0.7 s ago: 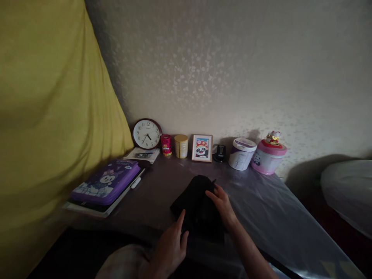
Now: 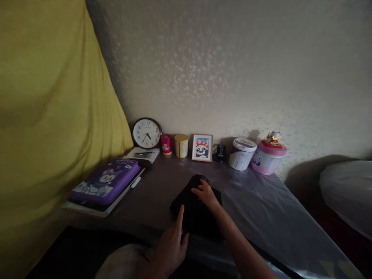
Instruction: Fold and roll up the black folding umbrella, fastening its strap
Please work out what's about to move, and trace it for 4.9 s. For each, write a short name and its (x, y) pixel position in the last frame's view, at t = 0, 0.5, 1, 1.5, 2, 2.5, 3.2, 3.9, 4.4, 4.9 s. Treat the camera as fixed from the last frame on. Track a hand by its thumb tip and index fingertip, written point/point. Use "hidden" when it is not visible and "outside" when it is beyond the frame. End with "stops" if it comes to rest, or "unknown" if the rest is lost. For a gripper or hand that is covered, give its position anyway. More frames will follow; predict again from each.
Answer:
right hand: (192, 189)/(198, 179) (189, 193)/(187, 188) (199, 196)/(193, 193) (197, 189)/(191, 186) (222, 191)/(220, 186) (223, 199)/(222, 194) (219, 197)/(219, 194) (211, 190)/(212, 185) (217, 196)/(217, 193) (224, 209)/(223, 197)

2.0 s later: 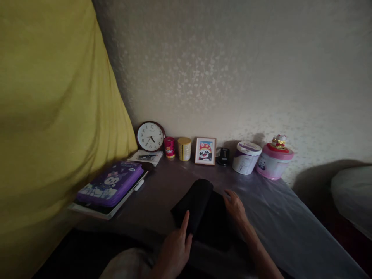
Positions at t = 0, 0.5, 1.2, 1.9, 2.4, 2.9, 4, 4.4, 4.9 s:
left hand: (189, 234)/(187, 212) (189, 234)/(187, 212) (189, 235)/(187, 213) (189, 233)/(187, 212) (189, 233)/(186, 213) (189, 234)/(186, 213) (188, 244)/(194, 218) (193, 245)/(193, 218) (188, 240)/(184, 227)
right hand: (225, 197)/(223, 191) (227, 205)/(226, 199) (223, 203)/(223, 199) (215, 195)/(215, 190) (221, 202)/(220, 198) (228, 215)/(227, 203) (199, 208)/(203, 199) (199, 205)/(206, 197) (199, 204)/(208, 197)

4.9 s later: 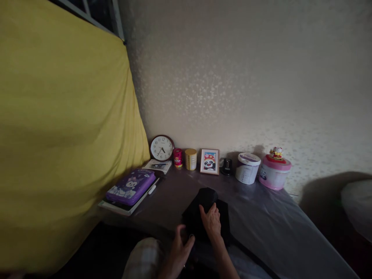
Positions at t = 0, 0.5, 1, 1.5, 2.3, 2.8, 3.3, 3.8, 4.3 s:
black folding umbrella: (203, 217) (203, 216) (203, 219) (203, 220) (206, 221) (209, 222) (210, 223) (209, 223) (207, 223)
left hand: (192, 234)/(189, 226) (202, 239)/(204, 253) (198, 259)/(192, 243) (198, 259)/(192, 243) (196, 260)/(196, 247) (209, 263)/(209, 252) (206, 270)/(201, 250) unknown
right hand: (202, 206)/(210, 201) (203, 208)/(208, 204) (202, 209)/(207, 204) (201, 212)/(211, 206) (203, 212)/(216, 204) (207, 212)/(219, 206) (209, 210)/(221, 207) (211, 211)/(217, 209) (206, 211)/(219, 207)

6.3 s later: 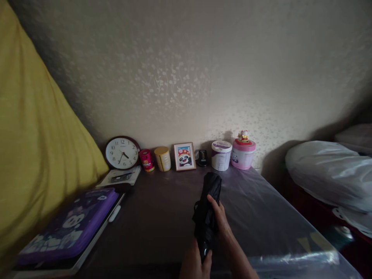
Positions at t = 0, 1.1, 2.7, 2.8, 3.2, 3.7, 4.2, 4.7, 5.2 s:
black folding umbrella: (207, 212) (208, 216) (209, 218) (208, 218) (206, 217) (208, 218) (201, 232) (198, 232) (196, 233)
left hand: (207, 250)/(199, 236) (213, 257)/(210, 250) (217, 261)/(218, 266) (215, 261)/(215, 260) (201, 267)/(196, 243) (206, 243)/(205, 240) (201, 234)/(204, 228) (202, 239)/(197, 222) (204, 244)/(197, 218)

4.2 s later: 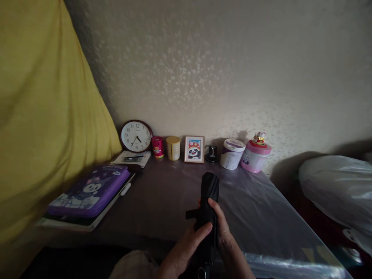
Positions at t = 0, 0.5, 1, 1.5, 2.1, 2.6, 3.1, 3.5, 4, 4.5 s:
black folding umbrella: (207, 221) (203, 220) (202, 220) (200, 222) (197, 220) (192, 212) (194, 215) (193, 216) (194, 216) (195, 216)
left hand: (209, 222)/(210, 218) (208, 227)/(203, 211) (211, 231)/(204, 207) (206, 229)/(205, 215) (202, 224)/(203, 217) (200, 211)/(202, 213) (201, 219)/(202, 211) (199, 223)/(200, 210) (198, 225)/(200, 207) (200, 226)/(198, 208)
right hand: (210, 199)/(202, 201) (202, 198)/(201, 198) (203, 198)/(198, 202) (207, 197)/(209, 187) (209, 218)/(207, 213) (220, 219)/(215, 217) (215, 217)/(210, 215) (211, 214)/(204, 214) (204, 218)/(195, 220) (197, 215)/(192, 215)

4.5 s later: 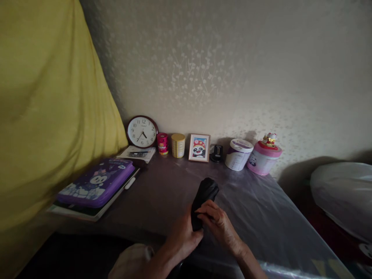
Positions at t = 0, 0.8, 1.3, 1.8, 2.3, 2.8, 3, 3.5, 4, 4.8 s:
black folding umbrella: (198, 216) (199, 216) (207, 211) (205, 211) (198, 215) (194, 211) (194, 211) (195, 210) (193, 207) (192, 203)
left hand: (202, 227)/(202, 208) (207, 222)/(206, 214) (210, 216)/(206, 212) (204, 208)/(204, 215) (200, 231)/(192, 208) (191, 227)/(188, 202) (192, 227)/(187, 200) (193, 228)/(193, 203) (195, 222)/(187, 199) (194, 216)/(182, 194)
right hand: (200, 215)/(195, 214) (220, 201)/(218, 194) (216, 189)/(211, 189) (221, 184)/(208, 186) (215, 205)/(215, 197) (205, 198)/(198, 191) (203, 199)/(193, 190) (200, 199)/(193, 196) (202, 201)/(195, 201) (203, 197)/(196, 192)

